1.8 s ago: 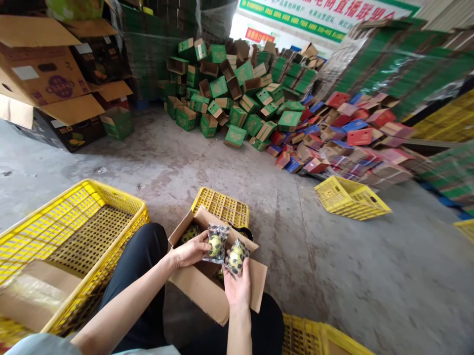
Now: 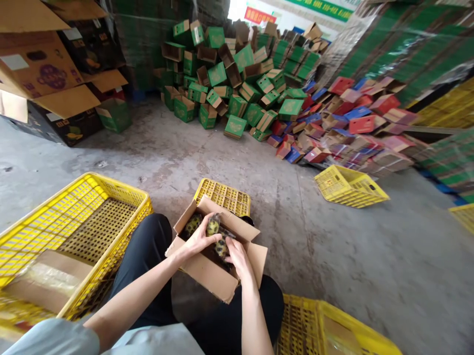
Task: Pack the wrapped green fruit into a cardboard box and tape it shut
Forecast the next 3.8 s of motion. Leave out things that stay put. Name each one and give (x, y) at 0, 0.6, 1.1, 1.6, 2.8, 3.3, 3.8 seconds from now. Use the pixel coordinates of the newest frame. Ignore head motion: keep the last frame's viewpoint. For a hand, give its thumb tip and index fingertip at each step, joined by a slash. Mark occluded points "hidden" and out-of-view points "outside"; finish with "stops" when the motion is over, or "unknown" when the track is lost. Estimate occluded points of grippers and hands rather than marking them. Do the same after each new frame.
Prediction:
wrapped green fruit: (213, 226) (218, 246) (217, 247) hidden hidden hidden hidden
wrapped green fruit: (222, 247) (230, 244) (237, 242) (225, 237) (229, 239) (228, 237) (226, 236)
left hand: (221, 234)/(217, 213) (217, 240)/(223, 236) (221, 232)/(224, 226) (223, 239)/(226, 230) (221, 234)/(224, 223) (224, 243)/(223, 220) (222, 245)/(222, 217)
right hand: (228, 237)/(228, 235) (224, 258)/(221, 235) (237, 246)/(237, 239) (232, 244)/(242, 226) (234, 243)/(238, 230) stops

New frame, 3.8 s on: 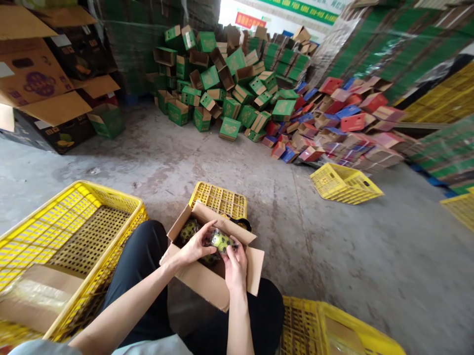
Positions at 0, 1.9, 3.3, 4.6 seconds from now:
wrapped green fruit: (221, 241) (222, 264) hidden (208, 274)
wrapped green fruit: (187, 233) (187, 233) (204, 241) (205, 243)
right hand: (229, 244)/(231, 235) (234, 260)/(230, 260) (209, 261)/(209, 249) (203, 239)/(205, 232)

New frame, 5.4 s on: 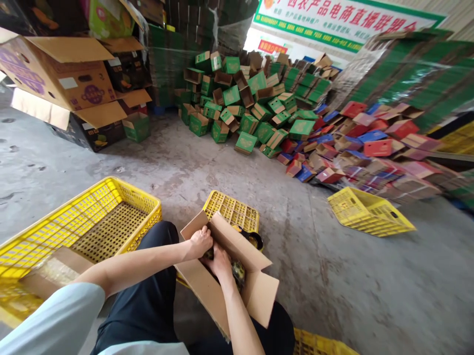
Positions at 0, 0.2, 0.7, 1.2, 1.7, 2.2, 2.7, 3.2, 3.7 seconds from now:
wrapped green fruit: (221, 247) (222, 245) (223, 242) (210, 242) hidden hidden hidden hidden hidden
left hand: (206, 248)/(209, 244) (213, 246)/(214, 238) (214, 247)/(213, 243) (208, 258)/(209, 250) (208, 255)/(209, 249) (207, 262)/(213, 254) (206, 258)/(211, 251) (205, 265)/(225, 257) (206, 267)/(226, 257)
right hand: (204, 259)/(210, 243) (202, 257)/(210, 241) (222, 244)/(224, 234) (213, 241)/(208, 232) (226, 259)/(219, 246) (234, 258)/(226, 252) (232, 258)/(222, 255) (226, 275)/(229, 268) (229, 283)/(229, 268)

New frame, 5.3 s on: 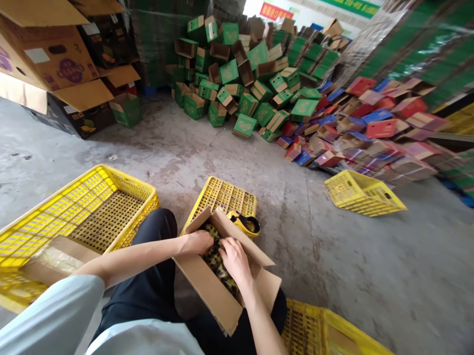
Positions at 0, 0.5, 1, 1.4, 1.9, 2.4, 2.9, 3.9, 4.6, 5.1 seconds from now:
small brown cardboard box: (224, 269) (225, 267) (225, 267) (225, 267) (225, 264) (224, 268) (225, 267) (226, 248) stops
wrapped green fruit: hidden hidden (229, 278) (234, 277) (240, 259) stops
left hand: (209, 244)/(208, 244) (212, 232)/(213, 234) (213, 233)/(216, 233) (205, 233)/(216, 230) (193, 232)/(208, 215) (191, 234)/(208, 224) (212, 243)/(214, 243) (198, 227)/(189, 236) (196, 233)/(197, 224) (197, 233)/(201, 223)
right hand: (222, 249)/(218, 241) (236, 255)/(228, 245) (234, 261)/(229, 248) (240, 257)/(237, 244) (219, 251)/(216, 233) (213, 247)/(209, 236) (229, 267)/(230, 252) (266, 265)/(265, 261) unknown

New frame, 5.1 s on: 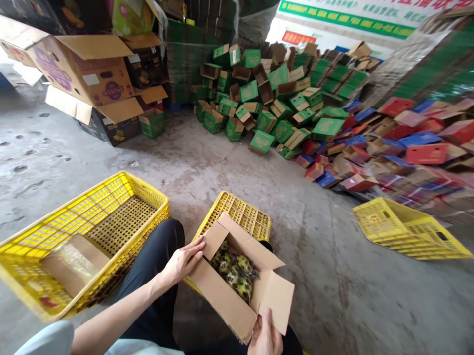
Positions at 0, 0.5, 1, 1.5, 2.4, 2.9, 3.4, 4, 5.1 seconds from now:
small brown cardboard box: (236, 276) (231, 278) (231, 276) (230, 276) (232, 268) stops
left hand: (202, 253)/(207, 242) (201, 255)/(205, 245) (201, 256)/(205, 246) (201, 255)/(205, 246) (193, 238)/(204, 243) (203, 248)/(206, 245) (203, 249)/(203, 245) (213, 245)/(210, 222) (212, 243)/(212, 225)
right hand: (262, 309)/(262, 306) (257, 308)/(259, 301) (252, 308)/(260, 292) (260, 324)/(259, 292) (256, 318)/(258, 294) (257, 305)/(258, 296) (257, 304)/(258, 295) (257, 300)/(275, 290) unknown

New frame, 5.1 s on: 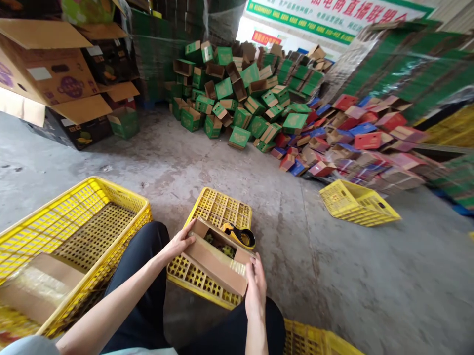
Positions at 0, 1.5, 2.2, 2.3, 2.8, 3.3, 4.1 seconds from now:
left hand: (196, 237)/(195, 220) (190, 240)/(191, 214) (190, 241)/(194, 217) (190, 241)/(194, 217) (191, 246)/(203, 226) (208, 258)/(216, 244) (208, 257)/(218, 242)

